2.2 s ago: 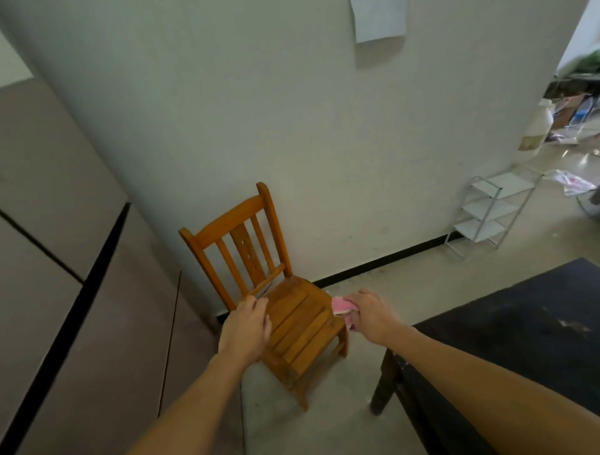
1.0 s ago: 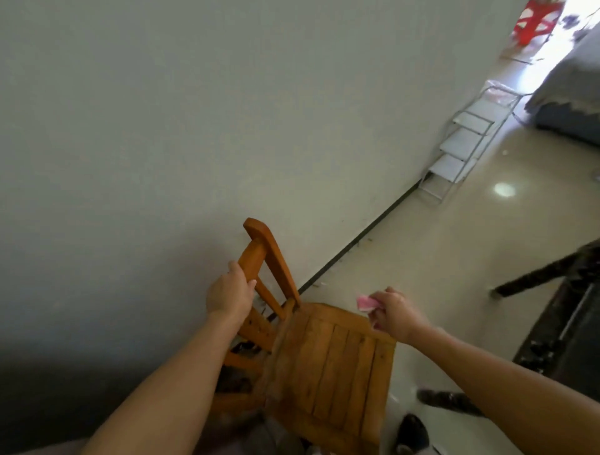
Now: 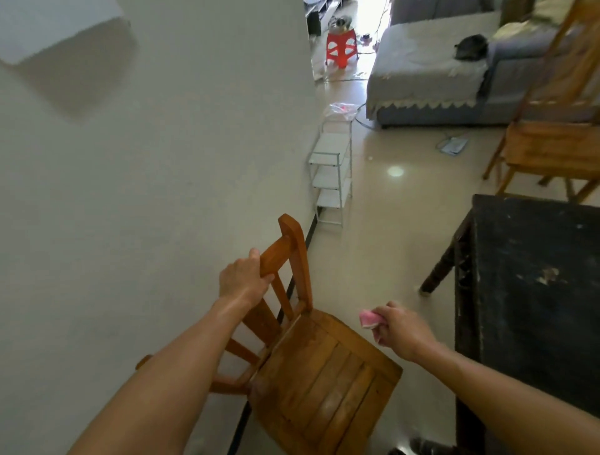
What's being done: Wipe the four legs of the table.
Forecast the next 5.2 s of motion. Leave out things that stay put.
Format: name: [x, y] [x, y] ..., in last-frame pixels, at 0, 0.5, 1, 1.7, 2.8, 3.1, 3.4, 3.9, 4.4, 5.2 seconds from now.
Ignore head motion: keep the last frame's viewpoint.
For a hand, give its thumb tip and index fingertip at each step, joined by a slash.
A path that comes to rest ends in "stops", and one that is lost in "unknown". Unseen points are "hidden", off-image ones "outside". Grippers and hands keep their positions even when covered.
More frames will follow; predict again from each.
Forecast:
pink cloth: [371, 321] [374, 284] [328, 286] [355, 342] outside outside outside outside outside outside
wooden slat-back chair: [291, 356] [301, 302] [297, 300] [302, 290] [351, 310] stops
left hand: [273, 269]/[262, 262] [270, 207]/[262, 191] [233, 262]/[241, 243] [222, 256]/[232, 252] outside/[443, 434] outside/[475, 450] outside/[480, 443] [473, 454]/[479, 440] [469, 454]/[474, 441] [469, 454]/[473, 437]
right hand: [373, 323]/[367, 317] [373, 289]/[373, 283] [328, 290]/[329, 283] [353, 350]/[355, 339] outside outside outside outside outside outside

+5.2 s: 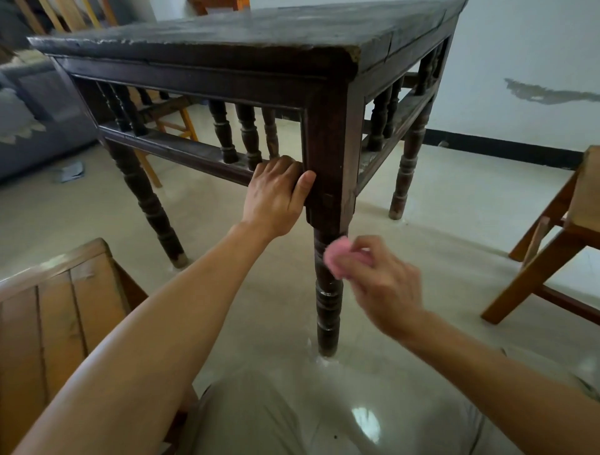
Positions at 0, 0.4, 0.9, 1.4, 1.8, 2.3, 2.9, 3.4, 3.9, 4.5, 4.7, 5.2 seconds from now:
pink cloth: [340, 256] [372, 263] [365, 243] [361, 240] [343, 267] [314, 286] [327, 299] [369, 296] [361, 296] [332, 315] [371, 311] [325, 332]
left hand: [309, 167]/[299, 184] [308, 165]/[298, 183] [308, 164]/[296, 184] [315, 176]/[304, 181] [320, 193]/[298, 176] [323, 201]/[297, 170] [321, 200]/[297, 171] [322, 200]/[298, 168] [322, 200]/[298, 168] [320, 204]/[292, 172] [333, 265]/[302, 234] [339, 266]/[310, 236]
right hand: [349, 269]/[342, 264] [377, 276]/[373, 271] [372, 252]/[367, 238] [362, 255]/[362, 235] [345, 281]/[342, 266] [315, 308]/[309, 293] [323, 317]/[318, 304] [373, 302]/[370, 290] [366, 300]/[360, 296] [339, 324]/[335, 314] [376, 315]/[373, 305] [330, 336]/[325, 327]

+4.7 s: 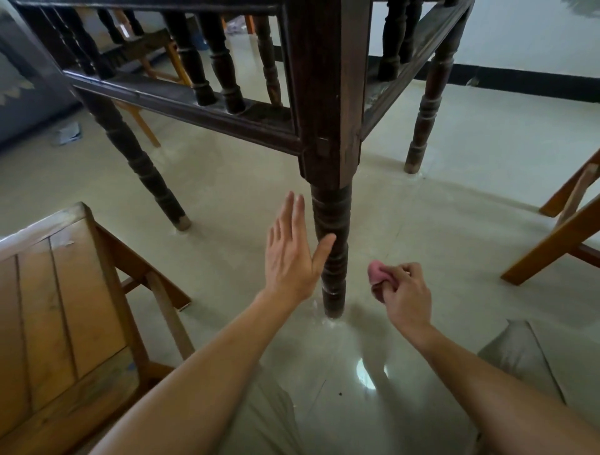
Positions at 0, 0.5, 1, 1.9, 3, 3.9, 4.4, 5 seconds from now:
pink cloth: [379, 276] [328, 298] [354, 273] [332, 298] [317, 309] [333, 316] [356, 302] [367, 314]
left hand: [332, 229]/[297, 193] [340, 230]/[308, 194] [342, 226]/[319, 187] [340, 227]/[318, 187] [340, 228]/[314, 191] [342, 235]/[319, 206] [341, 237]/[319, 206] [332, 238]/[315, 201]
right hand: [384, 280]/[381, 270] [333, 302]/[328, 292] [348, 279]/[352, 265] [331, 304]/[332, 298] [320, 301]/[326, 303] [336, 312]/[336, 311] [357, 299]/[357, 299] [372, 310]/[381, 316]

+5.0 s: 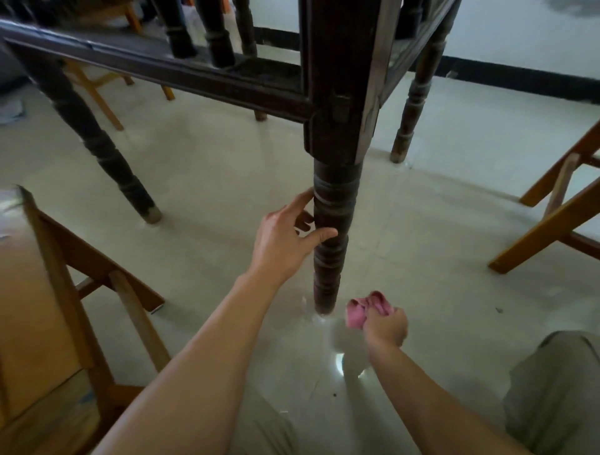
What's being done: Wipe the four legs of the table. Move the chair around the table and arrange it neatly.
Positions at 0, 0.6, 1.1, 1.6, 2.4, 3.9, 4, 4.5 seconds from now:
pink cloth: [365, 309] [365, 289] [436, 250] hidden outside hidden hidden outside
wooden slat-back chair: [47, 324] [47, 324] [47, 324] [47, 324] [47, 324] outside outside outside
left hand: [335, 227]/[314, 184] [334, 227]/[309, 191] [327, 191]/[318, 195] unknown
right hand: [370, 305]/[379, 310] [372, 283]/[366, 275] [446, 228]/[431, 228] unknown

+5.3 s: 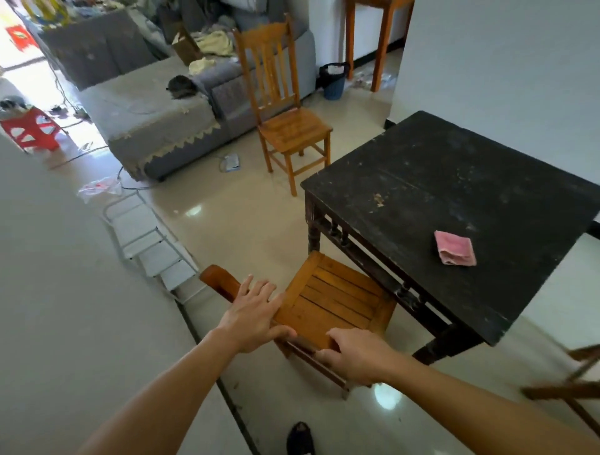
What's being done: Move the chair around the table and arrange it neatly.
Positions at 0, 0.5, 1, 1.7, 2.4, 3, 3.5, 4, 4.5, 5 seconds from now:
wooden slat-back chair: [314, 314] [327, 277] [349, 263] [335, 269] [353, 286] stops
left hand: [301, 328]/[288, 291] [322, 258]/[317, 233] [353, 227]/[349, 205] [314, 225]/[319, 223] [390, 211]/[396, 206] outside outside outside outside outside
right hand: [313, 351]/[325, 356] [334, 275]/[346, 283] [371, 243]/[382, 246] [363, 257]/[366, 256] [423, 261]/[429, 264] outside outside outside outside outside

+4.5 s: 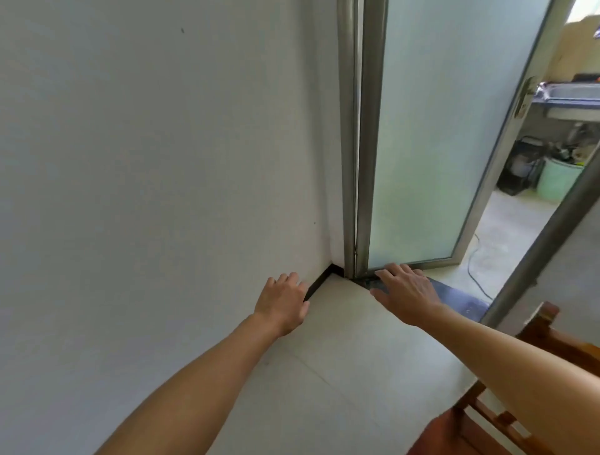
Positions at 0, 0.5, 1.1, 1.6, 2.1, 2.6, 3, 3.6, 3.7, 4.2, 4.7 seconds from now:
wooden slat-back chair: [506, 408] [506, 408] [506, 408] [506, 408] outside outside outside outside outside outside outside
left hand: [308, 297]/[302, 287] [349, 241]/[349, 236] [447, 190]/[453, 186] [564, 233]/[584, 237] outside outside outside outside outside unknown
right hand: [370, 288]/[376, 272] [405, 250]/[418, 245] [504, 214]/[520, 216] outside outside outside [560, 409]/[552, 419] outside outside outside unknown

